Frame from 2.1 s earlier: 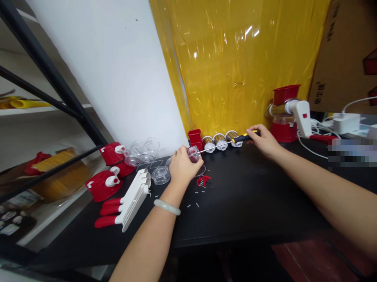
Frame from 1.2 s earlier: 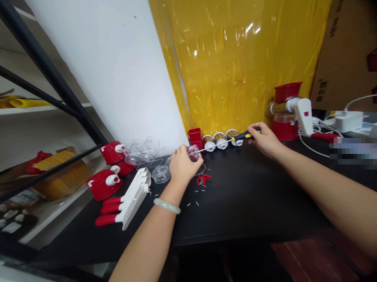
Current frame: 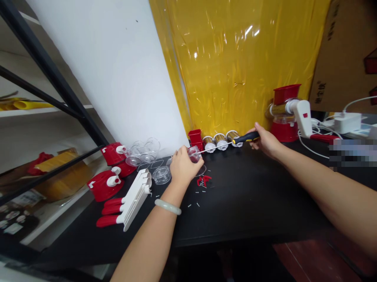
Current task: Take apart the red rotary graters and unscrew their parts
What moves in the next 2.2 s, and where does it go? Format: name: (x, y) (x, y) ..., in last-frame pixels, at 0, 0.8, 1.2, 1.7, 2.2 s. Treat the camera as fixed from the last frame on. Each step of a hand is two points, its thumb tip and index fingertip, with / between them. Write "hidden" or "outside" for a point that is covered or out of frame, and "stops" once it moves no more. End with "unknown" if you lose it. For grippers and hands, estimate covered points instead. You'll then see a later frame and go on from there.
right hand: (249, 127)/(249, 135) (248, 131)/(250, 134) (247, 134)/(249, 131) (248, 132)/(250, 131) (249, 130)/(249, 132)

